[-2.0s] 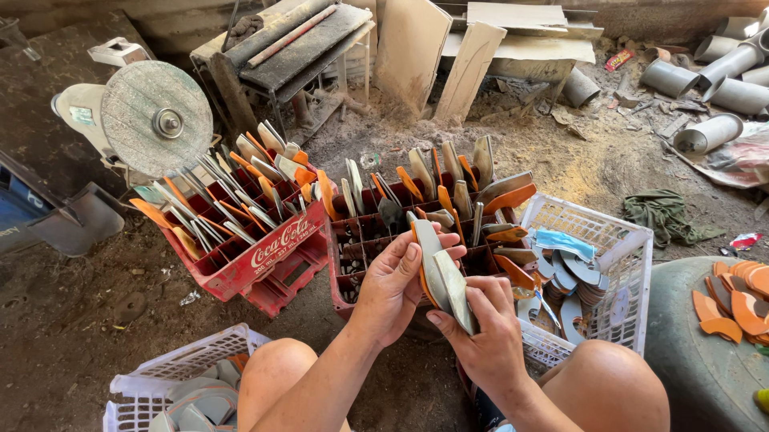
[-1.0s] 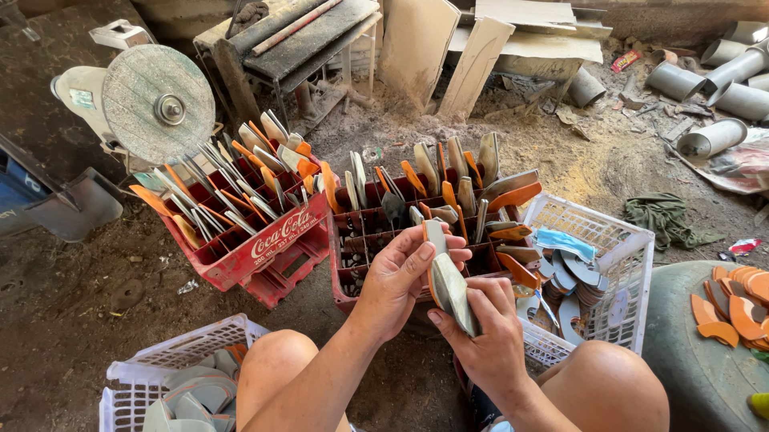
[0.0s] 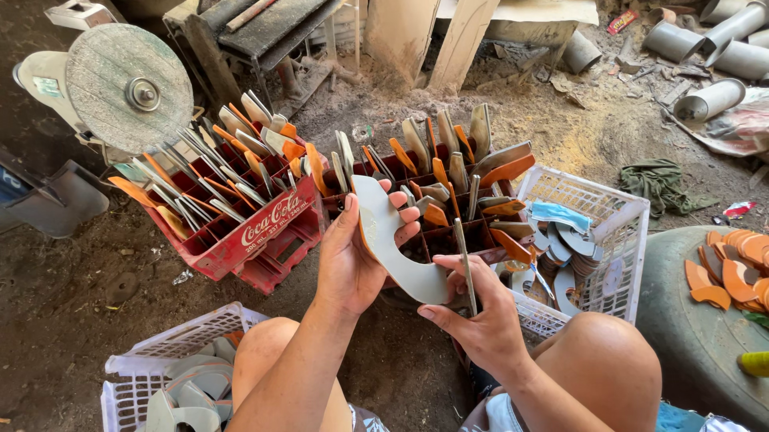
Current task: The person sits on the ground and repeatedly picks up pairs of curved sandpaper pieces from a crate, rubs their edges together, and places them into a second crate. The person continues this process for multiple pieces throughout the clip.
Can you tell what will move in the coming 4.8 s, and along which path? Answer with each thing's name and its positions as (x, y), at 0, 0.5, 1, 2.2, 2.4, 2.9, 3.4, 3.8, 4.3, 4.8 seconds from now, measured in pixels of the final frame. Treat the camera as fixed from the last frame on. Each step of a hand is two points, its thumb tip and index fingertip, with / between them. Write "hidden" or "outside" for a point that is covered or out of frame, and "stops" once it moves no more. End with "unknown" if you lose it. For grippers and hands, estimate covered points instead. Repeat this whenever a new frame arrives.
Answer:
curved gray and orange piece: (384, 244) (388, 245) (394, 250) (390, 251) (386, 251) (381, 254) (382, 261) (384, 260) (419, 303) (418, 285)
curved gray piece: (465, 266) (457, 270) (455, 275) (449, 272) (452, 270) (455, 271) (442, 273) (447, 267) (434, 254) (396, 241)
left hand: (346, 197)/(384, 185) (354, 197)/(392, 187) (362, 199)/(402, 190) (359, 200)/(399, 192) (356, 202)/(394, 191) (351, 203)/(384, 200) (351, 210)/(386, 208) (359, 209)/(389, 197) (419, 225)/(451, 220) (331, 202)/(376, 195)
right hand: (420, 314)/(438, 258) (417, 319)/(431, 267) (419, 329)/(428, 275) (414, 324)/(420, 279) (414, 321)/(425, 264) (412, 314)/(421, 275) (425, 302)/(420, 305) (433, 294)/(429, 282) (419, 291)/(441, 279) (406, 298)/(466, 233)

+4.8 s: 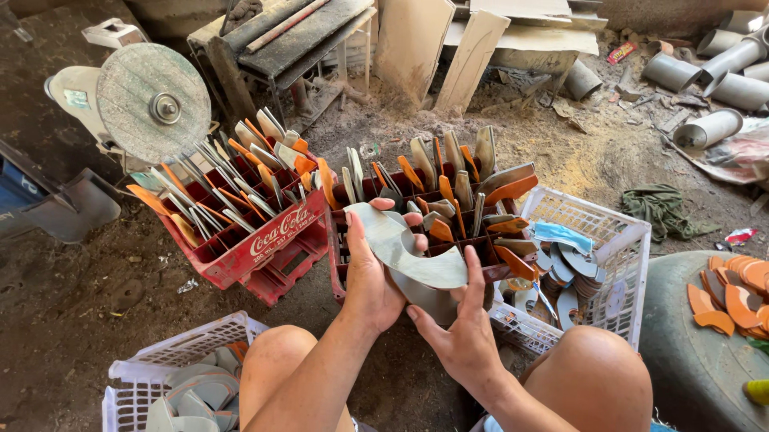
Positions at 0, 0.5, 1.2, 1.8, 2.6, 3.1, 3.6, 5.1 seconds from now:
curved gray and orange piece: (427, 298) (475, 232) (423, 262) (421, 265) (423, 266) (423, 267) (411, 274) (386, 271)
curved gray piece: (406, 254) (378, 256) hidden hidden hidden hidden hidden hidden
left hand: (347, 215)/(389, 209) (339, 206)/(388, 200) (394, 225)/(436, 221) (399, 227)/(439, 225) (399, 227)/(438, 228) (399, 230)/(437, 229) (389, 220)/(420, 228) (364, 215)/(402, 221)
right hand: (413, 311)/(473, 249) (463, 286)/(466, 268) (423, 309)/(437, 278) (422, 311)/(438, 281) (417, 314)/(433, 282) (417, 314)/(430, 284) (407, 335)/(422, 282) (415, 337)/(421, 287)

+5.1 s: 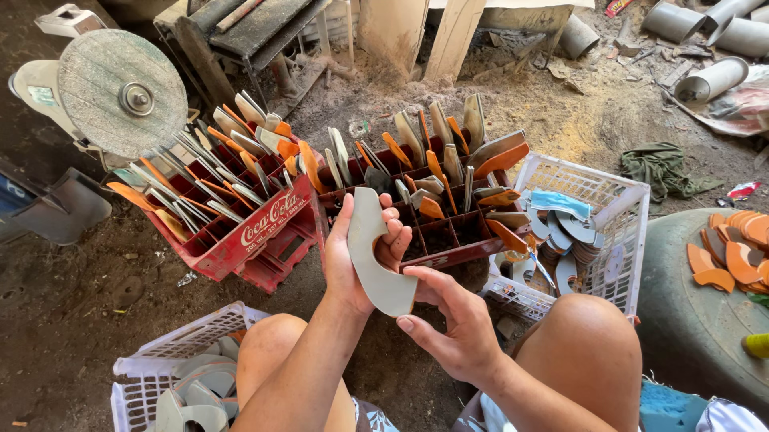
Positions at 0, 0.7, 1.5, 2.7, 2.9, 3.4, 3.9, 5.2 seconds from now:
curved gray and orange piece: (369, 254) (359, 247) (399, 261) (405, 302) (406, 298) (396, 295) (431, 243) (187, 387)
left hand: (344, 196)/(383, 201) (324, 189)/(377, 190) (365, 208)/(413, 208) (382, 206)/(392, 251) (379, 204)/(388, 246) (366, 194)/(374, 240) (411, 212)/(429, 194) (214, 396)/(177, 388)
right hand: (402, 320)/(407, 269) (397, 314)/(397, 267) (414, 288)/(407, 287) (422, 279)/(415, 320) (419, 272)/(414, 313) (412, 279)/(400, 311) (446, 246)/(434, 268) (386, 296)/(389, 276)

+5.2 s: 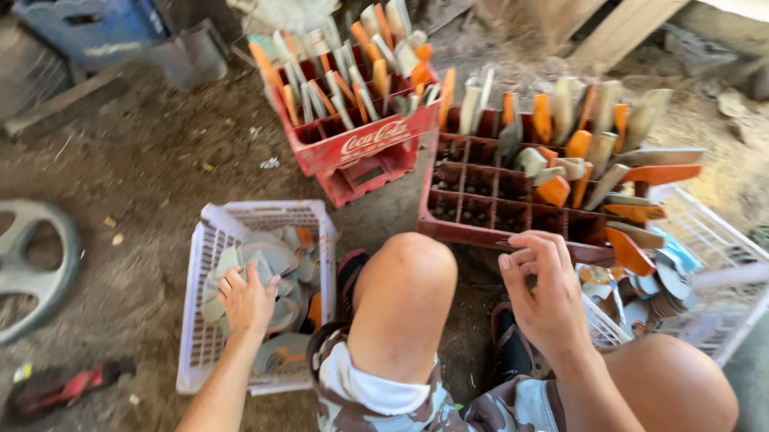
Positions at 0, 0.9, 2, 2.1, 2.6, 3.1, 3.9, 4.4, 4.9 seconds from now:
curved orange and gray piece: (447, 96) (436, 97) (445, 93) (462, 96) (486, 67) (538, 160) (511, 185) (536, 181) (566, 193)
curved gray piece: hidden (454, 95) (476, 96) (475, 99) (501, 90) (561, 167) (585, 167) (589, 161) (586, 171)
left hand: (277, 280)/(251, 259) (483, 120)/(463, 90) (486, 100)/(480, 91) (483, 96)/(479, 93) (509, 21)/(522, 36) (573, 114)/(578, 131) (546, 113)/(562, 144) (539, 112)/(577, 143) (575, 125)/(578, 136)
right hand: (504, 257)/(515, 240) (571, 210)/(581, 208) (562, 214)/(571, 214) (560, 215)/(571, 214) (575, 203)/(583, 198) (544, 209)/(550, 199) (605, 202)/(615, 195) (589, 210)/(586, 199) (580, 216)/(574, 206)

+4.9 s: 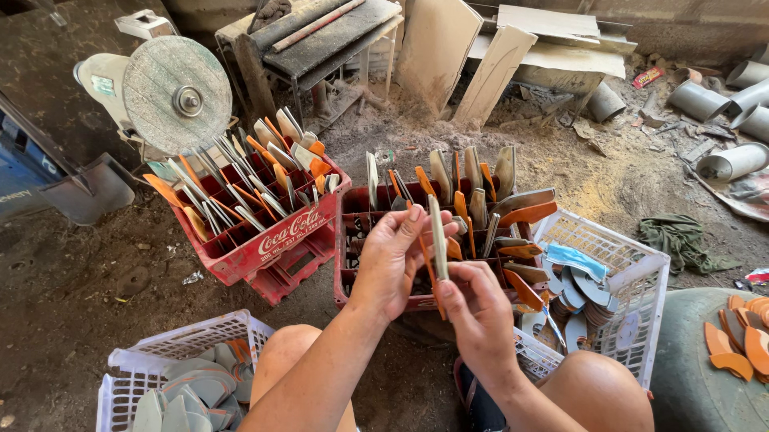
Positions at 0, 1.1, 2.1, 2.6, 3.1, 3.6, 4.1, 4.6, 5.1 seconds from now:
curved orange and gray piece: (428, 264) (423, 266) (424, 260) (424, 261) (424, 261) (424, 261) (423, 263) (419, 262) (415, 236)
curved gray piece: (439, 240) (430, 250) (431, 252) (431, 252) (431, 252) (432, 252) (432, 253) (430, 262) (434, 263)
left hand: (412, 208)/(424, 211) (408, 212)/(435, 205) (415, 215)/(440, 209) (413, 215)/(442, 212) (414, 217)/(443, 211) (411, 218)/(446, 208) (417, 218)/(448, 208) (424, 235)/(431, 217) (424, 229)/(431, 219)
right hand: (444, 283)/(441, 272) (432, 294)/(434, 279) (428, 294)/(434, 278) (429, 295)/(435, 278) (429, 295)/(435, 279) (429, 295)/(437, 277) (428, 295)/(438, 277) (420, 305)/(438, 280) (423, 303)/(442, 282)

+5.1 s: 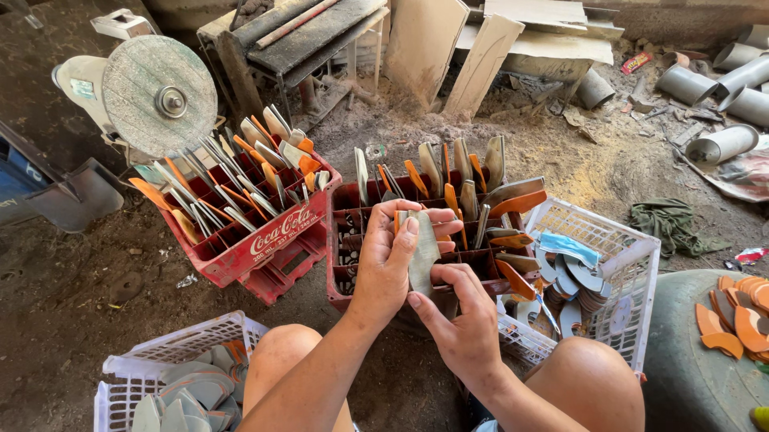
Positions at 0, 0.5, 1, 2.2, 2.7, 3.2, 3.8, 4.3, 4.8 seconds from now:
curved orange and gray piece: (401, 228) (386, 258) (373, 255) (364, 251) (361, 256) (373, 256) (387, 255) (350, 256) (364, 249)
curved gray piece: (422, 254) (565, 238) (428, 275) (474, 249) (446, 270) (445, 264) (437, 259) (448, 244) (432, 246)
left hand: (410, 220)/(418, 210) (341, 201)/(366, 188) (326, 194)/(371, 201) (321, 182)/(361, 196) (320, 189)/(356, 194) (323, 188)/(374, 192) (338, 199)/(392, 211) (302, 183)/(347, 204) (299, 187)/(357, 196)
right hand: (413, 296)/(432, 274) (530, 253)/(533, 231) (399, 316)/(415, 267) (456, 271)/(445, 245) (411, 313)/(412, 270) (427, 287)/(409, 276) (422, 280)/(406, 283) (459, 260)/(471, 292) (435, 277)/(406, 272)

